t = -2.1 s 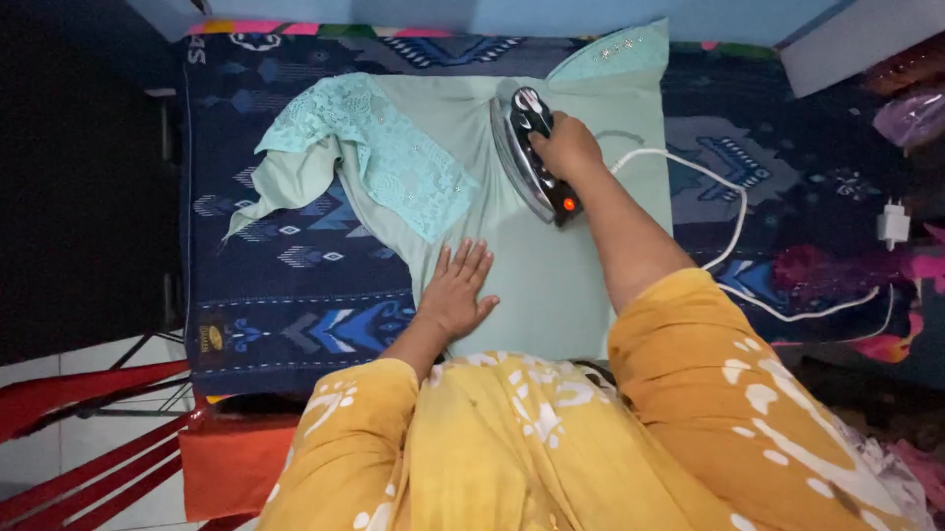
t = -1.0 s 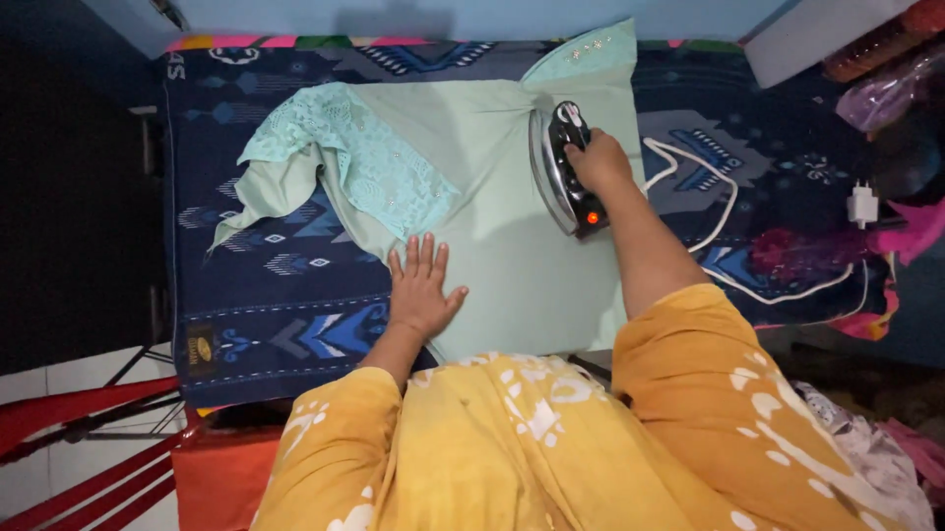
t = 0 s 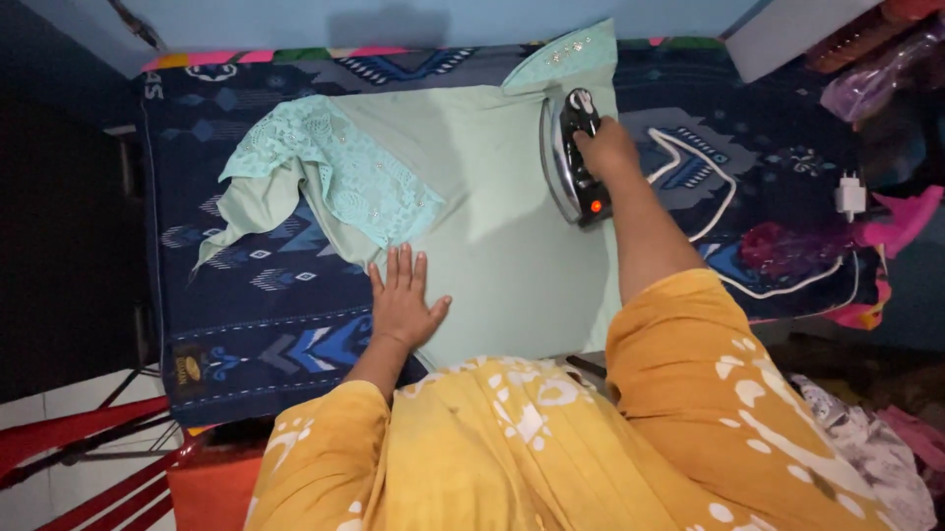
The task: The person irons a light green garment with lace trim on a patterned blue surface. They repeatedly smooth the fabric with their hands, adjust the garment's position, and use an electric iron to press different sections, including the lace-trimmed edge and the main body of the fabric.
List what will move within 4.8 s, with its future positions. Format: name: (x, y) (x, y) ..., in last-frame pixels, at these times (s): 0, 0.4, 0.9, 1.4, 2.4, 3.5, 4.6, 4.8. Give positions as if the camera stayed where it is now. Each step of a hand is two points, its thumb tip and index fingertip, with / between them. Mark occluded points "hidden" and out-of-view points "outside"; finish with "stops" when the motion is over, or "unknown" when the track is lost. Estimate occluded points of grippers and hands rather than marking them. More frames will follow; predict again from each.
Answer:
black and silver electric iron: (574, 153) (629, 229) (603, 284) (493, 152) (461, 142) (411, 133) (462, 141) (479, 152)
left hand: (451, 299)/(422, 255) (448, 299)/(420, 255) (432, 305)/(404, 262) stops
right hand: (578, 133)/(600, 127) (639, 212)/(655, 215) (605, 274)/(623, 261) (486, 131)/(503, 116) (452, 125)/(473, 109) (400, 120)/(420, 108) (456, 126)/(470, 103) (474, 139)/(489, 117)

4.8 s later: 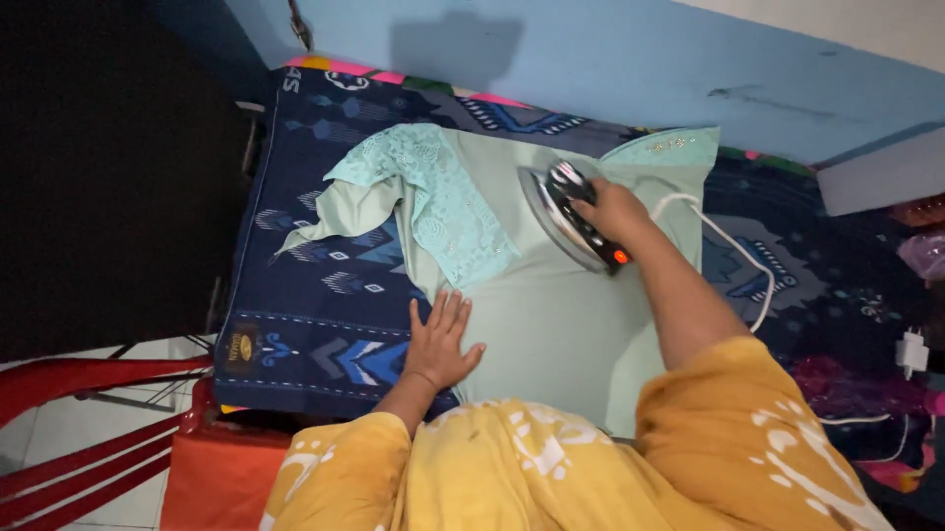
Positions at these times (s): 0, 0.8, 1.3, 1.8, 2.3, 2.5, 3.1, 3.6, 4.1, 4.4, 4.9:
black and silver electric iron: (573, 217) (649, 246) (677, 255) (629, 337) (608, 319) (673, 341) (712, 248) (700, 347) (680, 232) (684, 310) (719, 268)
right hand: (574, 205)/(590, 187) (651, 228)/(669, 223) (685, 235)/(702, 237) (633, 330)/(645, 314) (605, 305)/(618, 295) (674, 326)/(688, 325) (718, 230)/(728, 231) (698, 332)/(714, 334) (680, 212)/(694, 212) (681, 298)/(694, 299) (722, 246)/(739, 249)

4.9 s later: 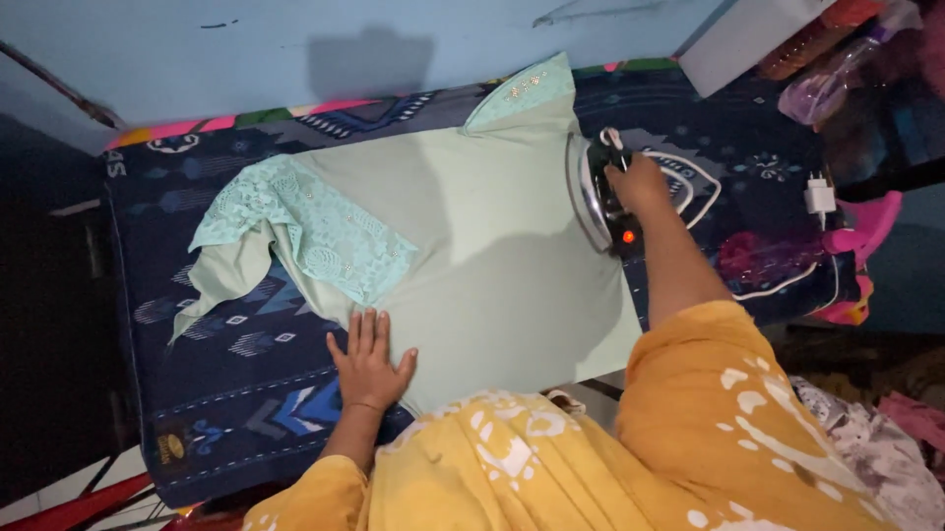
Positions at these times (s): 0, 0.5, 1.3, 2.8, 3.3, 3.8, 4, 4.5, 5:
black and silver electric iron: (604, 193) (629, 160) (693, 157) (688, 190) stops
light green garment with lace trim: (449, 251) (449, 251) (449, 251) (468, 258) (483, 259) (485, 263) (487, 262) stops
left hand: (414, 351)/(386, 316) (415, 350)/(387, 312) (414, 351)/(385, 315) (307, 172)/(294, 156) (446, 267)/(449, 243) (352, 209)/(345, 188) (352, 181)/(358, 156) (368, 154)/(361, 134) (348, 150)/(352, 140)
right hand: (606, 169)/(627, 165) (632, 140)/(657, 129) (679, 185)/(701, 192) (557, 287)/(563, 270) (520, 197)/(532, 193) (497, 205)/(504, 200) (499, 199)/(505, 195) (560, 114)/(561, 105) (552, 102)/(561, 89)

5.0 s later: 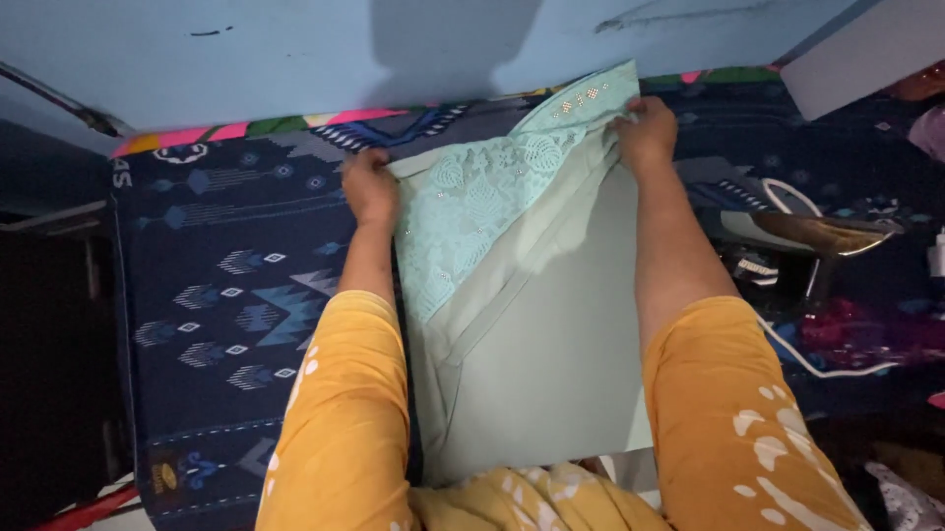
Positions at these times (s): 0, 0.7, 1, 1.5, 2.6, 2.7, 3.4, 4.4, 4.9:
left hand: (377, 169)/(382, 158) (464, 335)/(450, 296) (420, 299)/(419, 292) (403, 178)/(398, 162) (387, 159)/(380, 144) (379, 160)/(383, 151) (446, 210)/(423, 167) (453, 223)/(425, 167) (451, 318)/(433, 267)
right hand: (616, 124)/(627, 109) (476, 399)/(484, 342) (433, 408)/(433, 372) (421, 360)/(423, 343) (412, 368)/(417, 359) (409, 372)/(415, 361) (596, 137)/(598, 125) (577, 133)/(610, 100) (723, 281)/(792, 298)

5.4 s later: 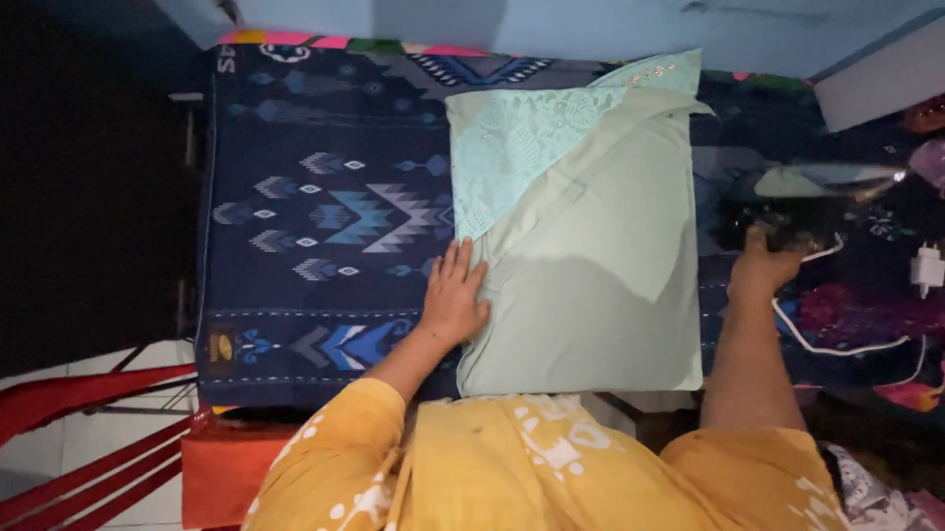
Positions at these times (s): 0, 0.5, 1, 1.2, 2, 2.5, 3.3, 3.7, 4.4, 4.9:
black and silver electric iron: (797, 207) (575, 218) (491, 208) (500, 229) (544, 152) (599, 208) (605, 149) (617, 155) (626, 143) (635, 136)
left hand: (485, 306)/(485, 264) (455, 326)/(461, 315) (452, 341)/(461, 329) (453, 342)/(460, 331) (495, 257)/(487, 216) stops
right hand: (757, 224)/(804, 225) (584, 203)/(601, 187) (495, 200)/(511, 182) (508, 221)/(523, 206) (555, 141)/(569, 124) (601, 199)/(612, 208) (617, 134)/(631, 137) (623, 139)/(625, 158) (643, 116)/(641, 126) (652, 110)/(647, 117)

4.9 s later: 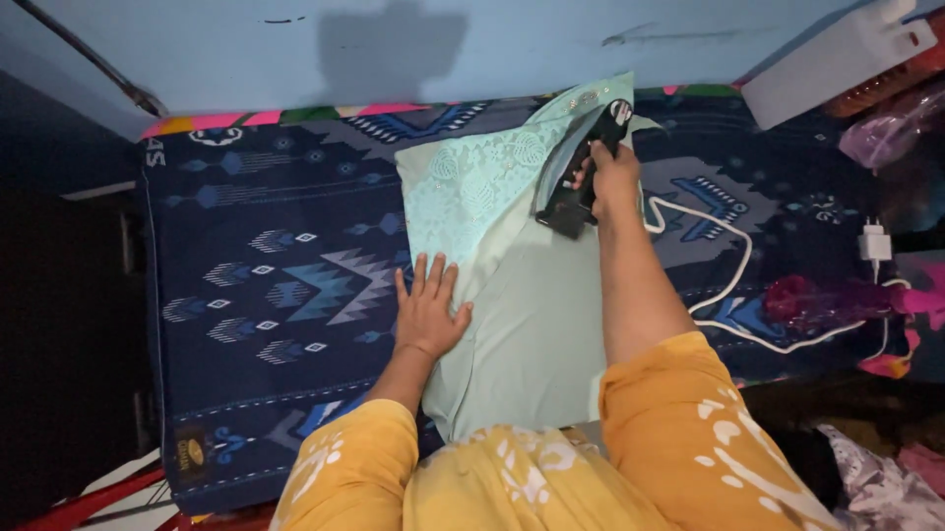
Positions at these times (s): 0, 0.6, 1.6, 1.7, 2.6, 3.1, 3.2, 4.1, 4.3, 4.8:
black and silver electric iron: (583, 168) (562, 196) (512, 250) (508, 260) (518, 276) (476, 319) (478, 311) (469, 313) (492, 283) (495, 281)
left hand: (469, 307)/(455, 266) (470, 310)/(455, 267) (443, 415)/(431, 383) (442, 416)/(432, 387) (423, 398)/(413, 403) stops
right hand: (596, 142)/(592, 148) (576, 162)/(572, 172) (517, 223)/(521, 226) (512, 234)/(517, 236) (524, 252)/(527, 253) (483, 294)/(486, 297) (485, 282)/(487, 288) (475, 289)/(482, 290) (496, 257)/(503, 257) (499, 257)/(508, 254)

